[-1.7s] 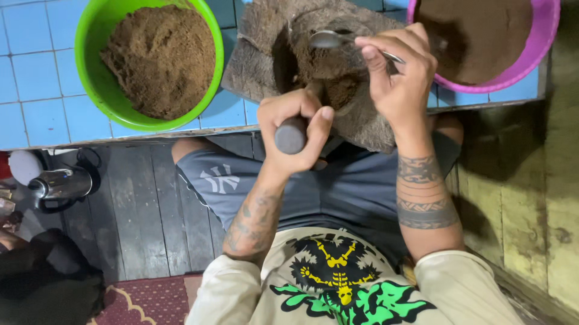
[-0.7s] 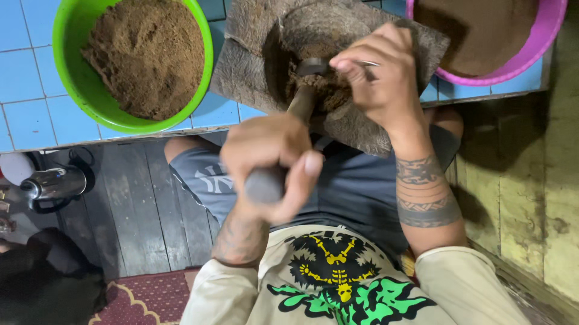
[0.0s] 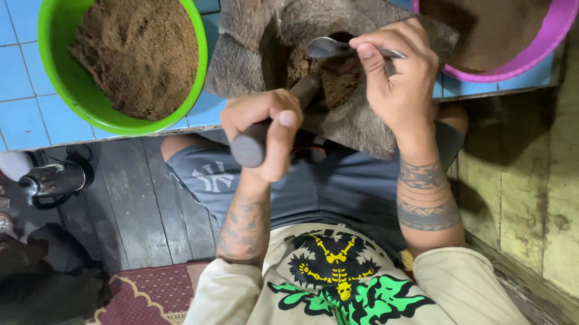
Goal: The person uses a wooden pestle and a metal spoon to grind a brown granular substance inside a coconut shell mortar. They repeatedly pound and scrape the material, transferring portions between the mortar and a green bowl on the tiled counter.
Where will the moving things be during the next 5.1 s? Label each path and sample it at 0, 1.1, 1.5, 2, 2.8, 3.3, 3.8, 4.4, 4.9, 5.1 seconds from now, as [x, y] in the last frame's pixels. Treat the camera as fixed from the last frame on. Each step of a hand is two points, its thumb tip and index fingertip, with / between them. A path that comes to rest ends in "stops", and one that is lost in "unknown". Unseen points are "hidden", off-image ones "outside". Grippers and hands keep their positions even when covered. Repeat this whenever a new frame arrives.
wooden pestle: [282, 112] [272, 118] [271, 116] [277, 113] [331, 140] [318, 137] [326, 134] [316, 141] [303, 145] [300, 125]
metal spoon: [351, 47] [334, 64] [351, 44] [356, 34] [347, 51] [344, 49] [342, 49] [338, 62] [336, 55] [350, 53]
left hand: [291, 109]/[279, 138] [268, 117]/[265, 143] [265, 119]/[262, 142] [271, 108]/[266, 137] [392, 221]/[336, 237] [366, 173]/[316, 207] [381, 172]/[338, 195] [356, 172]/[317, 200] [356, 188]/[316, 214] [330, 130]/[303, 158]
right hand: [362, 42]/[354, 46] [337, 63]/[339, 58] [359, 41]/[356, 40] [367, 31]/[363, 30] [345, 46]/[343, 59] [342, 45]/[343, 54] [354, 51]/[336, 54] [338, 62]/[337, 71] [339, 56]/[339, 66] [357, 60]/[346, 54]

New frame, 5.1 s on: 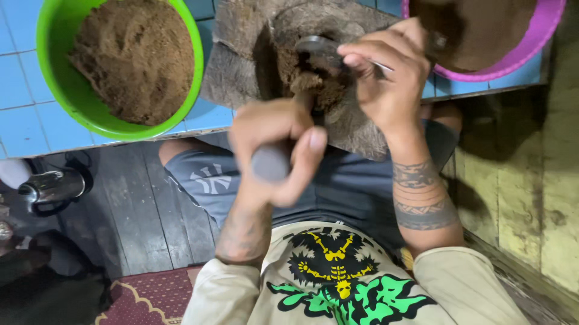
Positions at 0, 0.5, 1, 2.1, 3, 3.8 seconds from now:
wooden pestle: [291, 125] [287, 130] [301, 154] [294, 132] [277, 118] [275, 109]
metal spoon: [342, 52] [333, 61] [335, 66] [336, 64] [350, 72] [367, 72]
left hand: [320, 130]/[296, 157] [317, 138]/[296, 171] [342, 199]/[307, 216] [323, 145]/[301, 165] [297, 108]/[273, 139] [295, 85]/[271, 114]
right hand: [348, 60]/[338, 53] [343, 54]/[333, 59] [336, 59]/[336, 67] [343, 60]/[337, 64] [347, 54]/[346, 75] [390, 55]/[379, 63]

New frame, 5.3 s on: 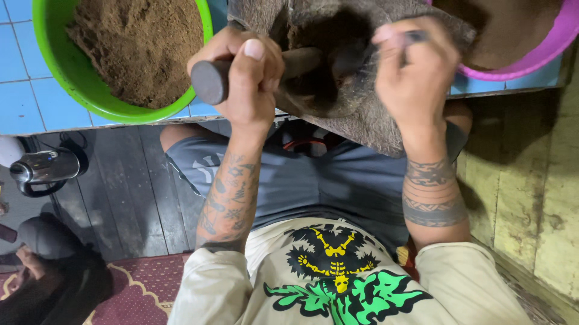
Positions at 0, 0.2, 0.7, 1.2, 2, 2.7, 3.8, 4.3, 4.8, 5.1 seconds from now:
wooden pestle: [270, 68] [267, 86] [315, 112] [332, 125] [316, 120] [322, 144] [321, 135] [323, 150] [315, 157] [297, 125]
metal spoon: [378, 47] [378, 22] [369, 32] [359, 56] [353, 10] [348, 44] [358, 42] [352, 42] [345, 51] [345, 36]
left hand: [254, 43]/[252, 74] [236, 71]/[246, 100] [355, 115]/[325, 147] [377, 139]/[337, 163] [346, 133]/[308, 154] [338, 169]/[301, 186] [348, 144]/[316, 165] [354, 185]/[319, 202] [350, 183]/[319, 197] [316, 130]/[295, 152]
right hand: [396, 28]/[380, 42] [386, 24]/[381, 24] [373, 34]/[364, 30] [371, 57]/[357, 55] [351, 13]/[339, 34] [350, 27]/[348, 41] [353, 28]/[347, 39] [347, 32]/[342, 43] [338, 45]/[338, 52] [342, 21]/[348, 29]

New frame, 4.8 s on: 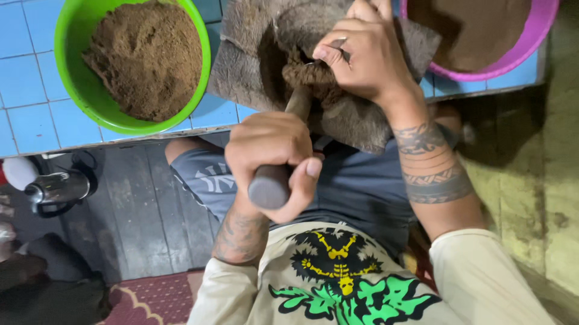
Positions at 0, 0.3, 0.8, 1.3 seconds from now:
wooden pestle: [289, 132] [277, 111] [282, 98] [311, 100]
metal spoon: [324, 54] [324, 41] [328, 29] [322, 36]
left hand: [318, 150]/[297, 171] [292, 112]/[279, 137] [289, 95]/[274, 123] [343, 108]/[319, 127]
right hand: [317, 48]/[319, 56] [319, 28]/[327, 36] [326, 26]/[328, 33] [322, 34]/[317, 40]

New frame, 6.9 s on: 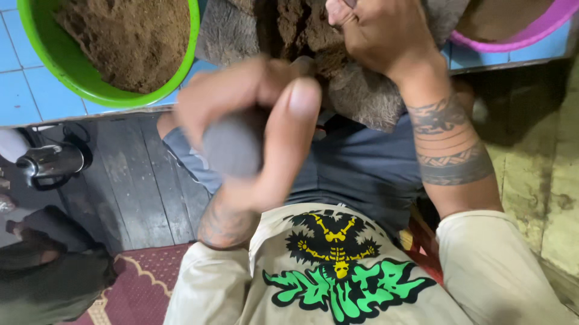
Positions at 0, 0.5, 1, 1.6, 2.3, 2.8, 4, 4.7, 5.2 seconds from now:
wooden pestle: [274, 97] [289, 96] [308, 73] [323, 91] [320, 118] [298, 112] [287, 103] [288, 79] [288, 74]
metal spoon: [342, 5] [324, 21] [331, 18] [340, 15] [336, 25] [336, 14] [332, 32] [326, 7] [328, 2]
left hand: [308, 82]/[278, 135] [330, 124]/[293, 149] [358, 79]/[319, 115] [377, 128]/[338, 143] [382, 160]/[325, 186] [345, 138]/[298, 172] [320, 150]/[283, 163] [303, 99]/[279, 125] [294, 94]/[278, 123]
right hand: [333, 0]/[338, 17] [321, 16]/[320, 25] outside/[332, 4] [326, 15]/[340, 29] [322, 23]/[331, 36] [324, 11]/[337, 22] [318, 21]/[327, 34] [320, 4]/[320, 3] [320, 4]/[315, 3]

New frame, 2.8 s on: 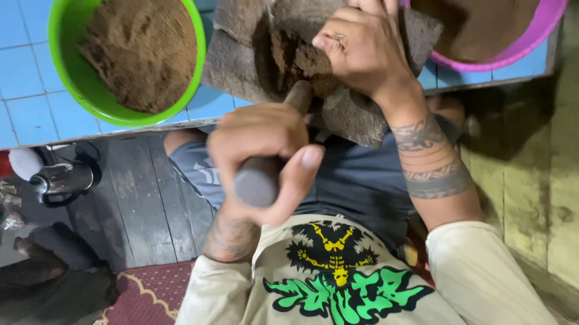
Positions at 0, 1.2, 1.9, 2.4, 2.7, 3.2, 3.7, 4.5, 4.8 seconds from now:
wooden pestle: [283, 125] [277, 117] [280, 98] [280, 93] [280, 97] [280, 97] [279, 94] [280, 94] [275, 97]
metal spoon: [327, 41] [324, 56] [316, 36] [319, 32] [312, 39] [309, 42] [306, 43] [313, 28] [317, 18]
left hand: [319, 144]/[285, 174] [303, 156]/[275, 169] [292, 114]/[274, 137] [285, 110]/[273, 135] [285, 111]/[273, 136] [284, 117]/[273, 139] [285, 114]/[272, 137] [284, 114]/[272, 137] [280, 116]/[269, 138]
right hand: [316, 39]/[328, 47] [310, 48]/[320, 58] [311, 33]/[312, 32] [311, 33]/[308, 32] [309, 31]/[309, 22] [309, 33]/[303, 26] [299, 35]/[299, 30] [305, 24]/[305, 25] [307, 20]/[310, 15]

